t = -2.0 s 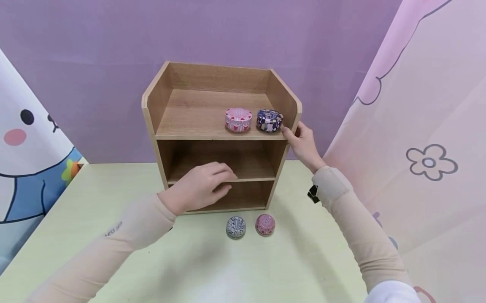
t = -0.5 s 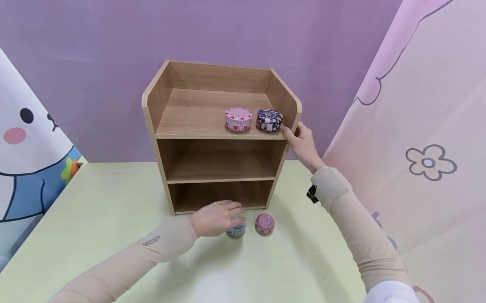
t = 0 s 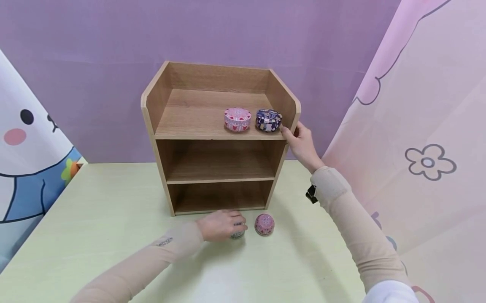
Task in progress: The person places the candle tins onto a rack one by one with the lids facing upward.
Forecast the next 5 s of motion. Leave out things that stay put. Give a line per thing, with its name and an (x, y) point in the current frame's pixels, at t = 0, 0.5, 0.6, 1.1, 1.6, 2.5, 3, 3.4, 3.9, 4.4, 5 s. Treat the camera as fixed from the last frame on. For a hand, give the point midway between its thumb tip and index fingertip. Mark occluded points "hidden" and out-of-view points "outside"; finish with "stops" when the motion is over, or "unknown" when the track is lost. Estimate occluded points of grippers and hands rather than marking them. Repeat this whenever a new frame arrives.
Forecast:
gray patterned candle tin: (237, 230) (237, 230) (237, 230) hidden hidden hidden (232, 212) (222, 203) (214, 200) stops

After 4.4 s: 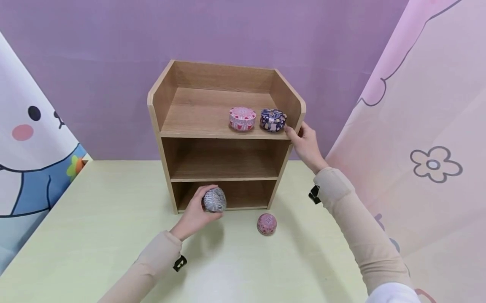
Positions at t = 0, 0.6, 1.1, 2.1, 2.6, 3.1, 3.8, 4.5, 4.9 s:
gray patterned candle tin: (215, 199) (217, 202) (219, 205) (219, 207) (220, 208) (218, 204) (214, 185) (212, 160) (211, 145)
left hand: (220, 201) (220, 203) (220, 206) (222, 207) (222, 209) (220, 206) (217, 186) unknown

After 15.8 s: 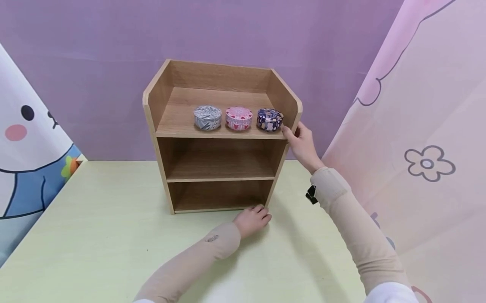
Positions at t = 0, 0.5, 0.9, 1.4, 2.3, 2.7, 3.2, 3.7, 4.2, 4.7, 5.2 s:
pink patterned candle tin: hidden (255, 216) (249, 214) (242, 210) (239, 210) (240, 210) (239, 210) (237, 205) (233, 204) (228, 205) (219, 200)
left hand: (265, 219) (252, 214) (250, 213) (245, 212) (243, 212) (243, 212) (242, 212) (242, 208) (237, 206) (233, 207) (223, 201)

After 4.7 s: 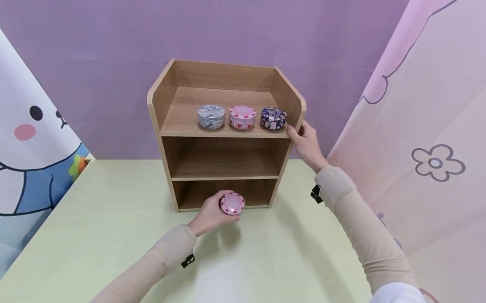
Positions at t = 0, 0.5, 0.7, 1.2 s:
pink patterned candle tin: (232, 204) (223, 199) (217, 195) (204, 179)
left hand: (236, 206) (227, 200) (221, 195) (208, 180)

